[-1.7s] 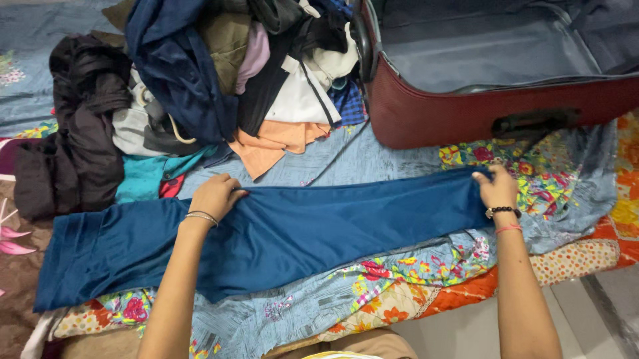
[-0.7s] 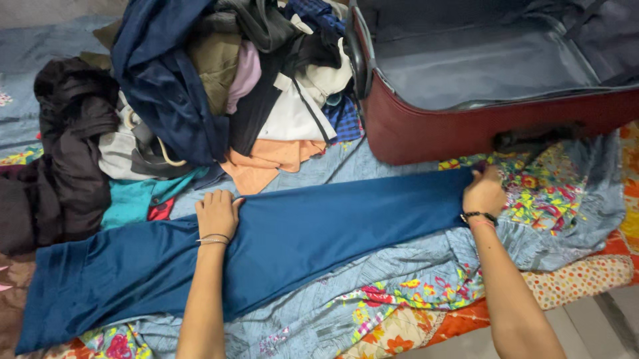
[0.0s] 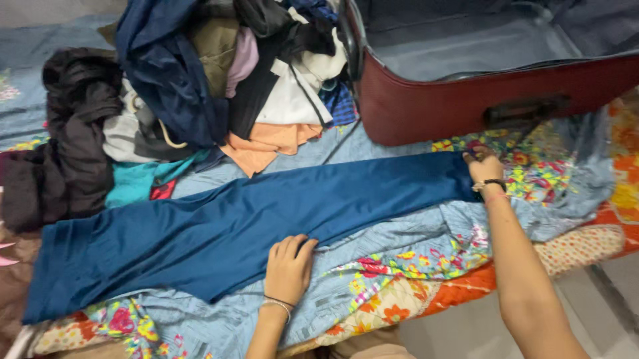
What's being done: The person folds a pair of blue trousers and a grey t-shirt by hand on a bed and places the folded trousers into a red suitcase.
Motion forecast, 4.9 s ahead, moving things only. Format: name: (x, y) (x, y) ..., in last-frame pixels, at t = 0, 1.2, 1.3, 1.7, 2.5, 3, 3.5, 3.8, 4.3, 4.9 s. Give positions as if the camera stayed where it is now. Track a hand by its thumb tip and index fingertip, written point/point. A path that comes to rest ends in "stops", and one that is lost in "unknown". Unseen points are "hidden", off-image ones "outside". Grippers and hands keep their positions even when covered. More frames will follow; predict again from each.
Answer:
blue trousers: (255, 227) (266, 216) (270, 215) (271, 226) (253, 228) (254, 219) stops
left hand: (310, 254)/(313, 237) (306, 255)/(311, 243) (305, 255)/(309, 241) (228, 291)/(230, 267) (202, 309)/(202, 299) (83, 253)/(75, 234) (91, 230)/(66, 215) (89, 235)/(74, 224) (61, 219)/(43, 226) (73, 223)/(48, 229)
right hand: (467, 150)/(476, 148) (492, 188)/(510, 184) (489, 190)/(506, 181) (377, 224)/(377, 211) (251, 285)/(247, 279) (204, 247)/(201, 237) (202, 236)/(194, 220) stops

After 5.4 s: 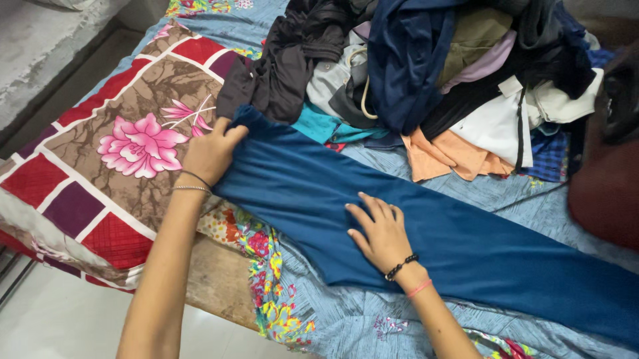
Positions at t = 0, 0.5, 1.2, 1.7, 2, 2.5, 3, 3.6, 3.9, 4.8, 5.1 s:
blue trousers: (411, 234) (404, 231) (404, 233) (416, 238) (418, 236) (416, 240) (423, 239) (415, 246) (405, 238) (379, 233) (367, 227)
left hand: (227, 142)/(245, 130) (230, 159)/(232, 135) (223, 151)/(222, 139) (248, 144)/(250, 135) (245, 150)/(239, 135) (246, 133)/(238, 110) (279, 185)/(268, 159) (332, 292)/(336, 277) (318, 281)/(328, 271) (502, 267)/(503, 247) (499, 273)/(492, 240)
right hand: (351, 232)/(350, 206) (306, 290)/(306, 270) (324, 275)/(321, 256) (359, 237)/(361, 215) (360, 237)/(362, 216) (363, 237)/(363, 217) (362, 252)/(362, 222) (461, 289)/(466, 263) (541, 317)/(543, 296) (520, 287)/(528, 260) (637, 307)/outside

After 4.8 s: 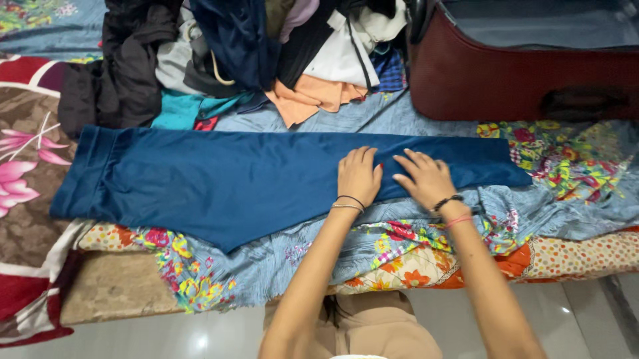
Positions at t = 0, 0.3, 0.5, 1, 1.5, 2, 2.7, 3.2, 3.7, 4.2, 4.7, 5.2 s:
blue trousers: (280, 182) (275, 184) (274, 181) (277, 181) (279, 181) (263, 181) (250, 181) (242, 185) (302, 185) (289, 179) (289, 183) (264, 181)
left hand: (378, 169)/(374, 153) (379, 175)/(368, 153) (384, 175)/(370, 152) (387, 176)/(369, 150) (388, 175)/(370, 149) (381, 173)/(370, 151) (354, 166)/(338, 130) (350, 172)/(342, 147) (404, 179)/(389, 148) (361, 176)/(337, 136) (283, 184)/(275, 135) (208, 183)/(214, 138)
right hand: (397, 180)/(397, 158) (479, 163)/(488, 149) (440, 162)/(450, 143) (452, 160)/(466, 138) (495, 154)/(515, 155) (436, 138)/(445, 126) (424, 148)/(425, 156) (415, 145)/(420, 144) (469, 144)/(476, 142) (417, 179)/(422, 162) (382, 194)/(371, 184) (313, 206)/(305, 199)

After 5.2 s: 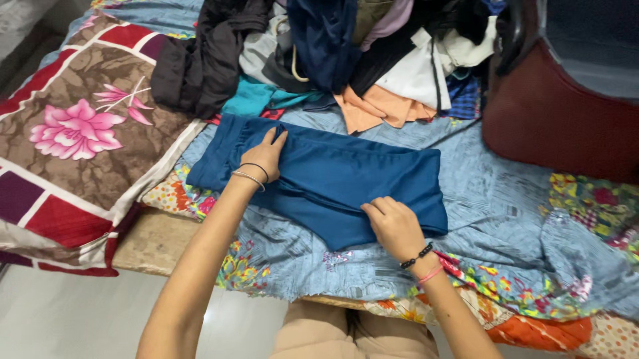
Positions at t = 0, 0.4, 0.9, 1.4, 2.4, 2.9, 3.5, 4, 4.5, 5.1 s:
blue trousers: (324, 182) (315, 177) (322, 184) (320, 182) (368, 161) (370, 154) (369, 159) (361, 161) (366, 167) (367, 161)
left hand: (271, 171)/(285, 131) (233, 158)/(245, 119) (236, 134)/(219, 127) (238, 126)/(224, 121) (272, 138)/(264, 122) (271, 160)/(254, 137) (270, 159)/(244, 154) (256, 165)/(235, 157) (276, 171)/(254, 151) (405, 218)/(429, 200)
right hand: (370, 217)/(364, 208) (328, 206)/(322, 197) (426, 160)/(432, 157) (418, 150)/(424, 156) (469, 171)/(478, 156) (450, 197)/(468, 177) (399, 222)/(399, 208) (412, 227)/(404, 213) (476, 209)/(491, 196) (473, 206)/(483, 207)

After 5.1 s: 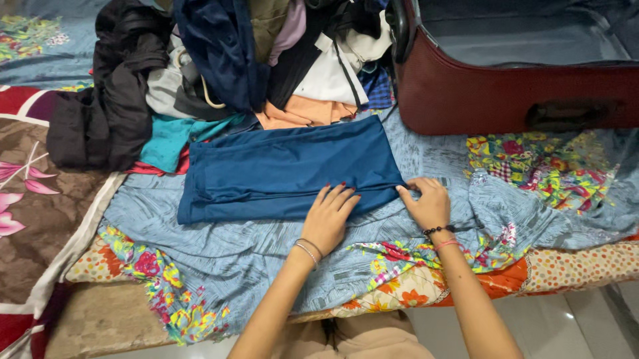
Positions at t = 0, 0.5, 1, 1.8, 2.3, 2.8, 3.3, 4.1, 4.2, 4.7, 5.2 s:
blue trousers: (295, 172) (296, 170) (300, 173) (298, 179) (295, 180) (295, 181) (301, 180) (290, 183) (293, 182) (292, 182) (305, 180)
left hand: (341, 217)/(357, 195) (345, 229)/(362, 207) (361, 224)/(340, 193) (266, 178)/(259, 177) (250, 177)/(231, 152) (238, 178)/(220, 154) (216, 179)/(201, 158) (201, 180)/(167, 161) (201, 182)/(170, 166) (206, 178)/(176, 149) (211, 197)/(207, 161)
right hand: (401, 189)/(409, 188) (408, 189)/(409, 185) (394, 201)/(396, 189) (346, 173)/(345, 163) (339, 153)/(343, 131) (343, 148)/(359, 125) (366, 152)/(369, 135) (384, 203)/(387, 183) (385, 206)/(390, 185) (364, 192)/(368, 180) (288, 229)/(283, 199)

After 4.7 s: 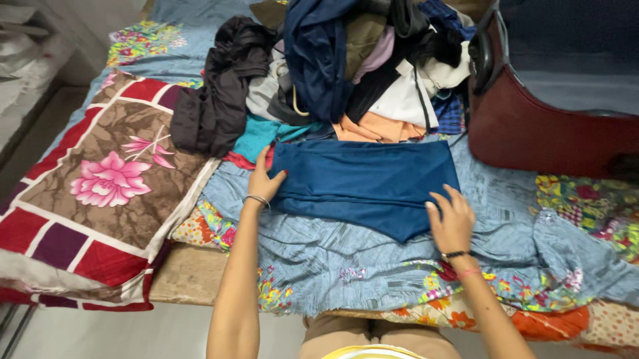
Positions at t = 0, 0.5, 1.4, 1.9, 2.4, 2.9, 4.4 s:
blue trousers: (361, 186) (373, 186) (402, 181) (403, 177) (421, 182) (417, 183) (359, 200)
left hand: (287, 173)/(266, 146) (289, 190)/(290, 158) (387, 194)/(370, 159) (367, 209)/(358, 175) (386, 214)/(395, 188) (387, 220)/(378, 205) (304, 181)/(296, 174)
right hand: (429, 205)/(433, 194) (354, 227)/(352, 200) (372, 159)/(364, 164) (413, 168)/(405, 151) (461, 177)/(461, 166) (461, 192)/(474, 184) (377, 145)/(384, 153)

